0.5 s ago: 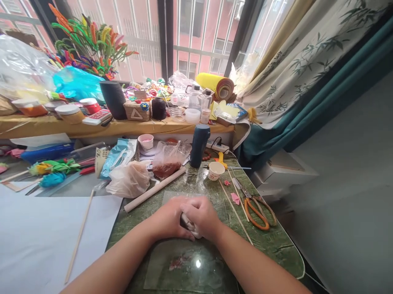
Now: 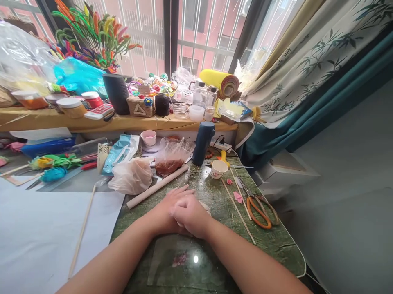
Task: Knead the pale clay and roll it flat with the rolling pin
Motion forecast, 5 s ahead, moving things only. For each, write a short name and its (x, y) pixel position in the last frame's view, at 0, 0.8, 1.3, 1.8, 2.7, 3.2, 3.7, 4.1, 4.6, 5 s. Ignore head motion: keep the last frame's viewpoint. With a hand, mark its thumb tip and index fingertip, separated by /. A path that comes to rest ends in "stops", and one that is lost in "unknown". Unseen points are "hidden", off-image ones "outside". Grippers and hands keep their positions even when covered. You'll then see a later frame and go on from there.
lump of pale clay: (193, 222) (196, 222) (198, 219) (197, 221) (198, 218) (195, 215) (202, 214) (203, 213) (197, 219) (196, 217)
left hand: (191, 229)/(198, 199) (194, 236)/(199, 206) (192, 237)/(197, 195) unknown
right hand: (171, 209)/(183, 219) (195, 191)/(209, 202) (190, 182)/(204, 192) (178, 200)/(190, 211) (213, 186)/(223, 197) (195, 219)/(200, 195) (198, 232)/(208, 188) (202, 219)/(208, 195) (203, 235)/(201, 201) (198, 217)/(198, 197)

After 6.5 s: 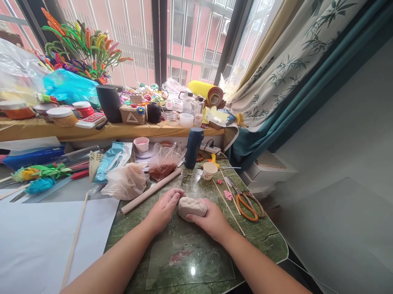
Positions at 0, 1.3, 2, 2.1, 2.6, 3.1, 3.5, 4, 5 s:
lump of pale clay: (193, 209) (186, 198) (196, 206) (200, 203) (196, 207) (192, 210) (203, 199) (199, 202) (198, 204)
left hand: (179, 193)/(184, 195) (186, 197)/(187, 189) (179, 191)/(182, 193) (179, 191)/(182, 193) (192, 220)/(191, 198) (191, 215)/(189, 199) (178, 194)/(181, 192) (180, 195)/(183, 197) (193, 228)/(188, 188)
right hand: (186, 219)/(189, 206) (196, 211)/(194, 190) (192, 212)/(195, 200) (195, 209)/(198, 197) (193, 209)/(196, 200) (191, 224)/(191, 199) (198, 208)/(202, 193) (190, 215)/(195, 196) (198, 202)/(200, 190)

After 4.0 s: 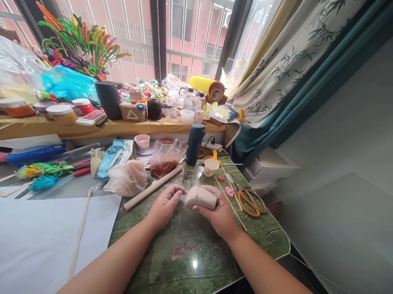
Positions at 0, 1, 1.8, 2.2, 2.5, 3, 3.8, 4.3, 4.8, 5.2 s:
lump of pale clay: (201, 198) (200, 201) (199, 204) (200, 206) (201, 214) (196, 210) (195, 211) (197, 211) (212, 194) (203, 199)
left hand: (182, 192)/(185, 194) (195, 224)/(190, 185) (191, 214)/(194, 193) (195, 215)/(195, 201) (193, 221)/(196, 198) (184, 195)/(185, 192) (190, 228)/(194, 194) (195, 230)/(198, 197) (181, 195)/(183, 182) (184, 195)/(187, 196)
right hand: (192, 211)/(197, 192) (200, 198)/(202, 187) (195, 217)/(200, 195) (202, 211)/(200, 197) (208, 197)/(196, 194) (196, 222)/(197, 195) (193, 233)/(195, 193) (205, 219)/(202, 184) (204, 204)/(207, 185) (198, 208)/(195, 190)

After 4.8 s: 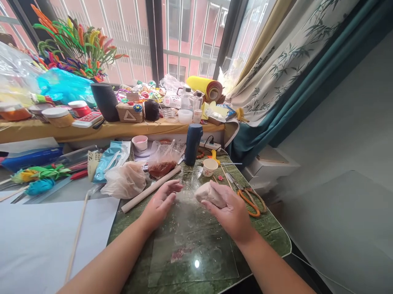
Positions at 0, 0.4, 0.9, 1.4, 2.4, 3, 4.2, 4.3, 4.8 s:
lump of pale clay: (209, 195) (201, 201) (195, 207) (196, 204) (195, 208) (193, 205) (190, 208) (192, 201) (197, 202)
left hand: (178, 197)/(180, 183) (181, 197)/(185, 198) (181, 197)/(185, 196) (183, 198)/(186, 199) (176, 189)/(177, 187) (190, 216)/(190, 197) (176, 190)/(178, 189) (176, 190)/(179, 190) (191, 214)/(189, 196)
right hand: (202, 206)/(205, 186) (196, 210)/(193, 192) (192, 212)/(187, 196) (191, 209)/(190, 192) (190, 212)/(191, 194) (191, 205)/(192, 190) (189, 214)/(185, 197) (190, 212)/(186, 195) (194, 212)/(195, 190)

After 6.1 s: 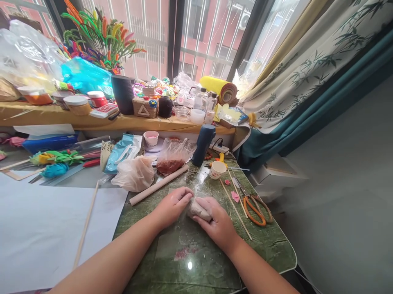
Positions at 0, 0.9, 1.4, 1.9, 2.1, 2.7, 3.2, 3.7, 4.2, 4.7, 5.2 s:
lump of pale clay: (199, 210) (207, 197) (207, 199) (206, 201) (195, 205) (207, 204) (199, 202) (197, 211) (199, 208) (194, 208) (205, 201)
left hand: (192, 195)/(194, 197) (192, 203)/(194, 191) (188, 192)/(192, 192) (205, 235)/(200, 187) (203, 224)/(196, 188) (199, 227)/(197, 184) (178, 181)/(186, 182) (198, 221)/(198, 192) (196, 222)/(199, 195) (187, 206)/(193, 185) (188, 193)/(193, 187)
right hand: (197, 218)/(195, 200) (208, 205)/(208, 188) (205, 209)/(203, 193) (212, 195)/(205, 187) (207, 202)/(193, 197) (218, 196)/(204, 191) (192, 214)/(190, 192) (194, 224)/(201, 196) (197, 225)/(198, 195) (189, 223)/(186, 198) (200, 210)/(198, 192)

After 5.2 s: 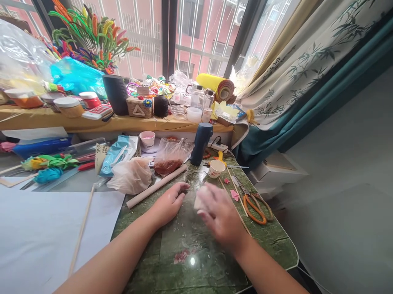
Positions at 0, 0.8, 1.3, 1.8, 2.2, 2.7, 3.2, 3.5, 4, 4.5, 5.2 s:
lump of pale clay: (203, 203) (193, 212) (193, 215) (197, 210) (200, 205) (199, 206) (199, 209) (198, 212) (214, 203) (204, 217) (205, 219)
left hand: (186, 195)/(191, 188) (184, 194)/(190, 190) (186, 203)/(193, 195) (182, 200)/(193, 195) (185, 201)/(193, 193) (185, 202)/(193, 194) (185, 203)/(194, 195) (184, 202)/(194, 196) (186, 201)/(195, 196) (213, 251)/(212, 195) (207, 247)/(209, 197)
right hand: (198, 212)/(196, 194) (183, 224)/(187, 203) (182, 226)/(188, 208) (187, 218)/(191, 201) (190, 213)/(193, 194) (189, 214)/(189, 200) (192, 212)/(193, 197) (190, 221)/(193, 195) (213, 193)/(207, 186) (216, 193)/(187, 196) (210, 192)/(190, 198)

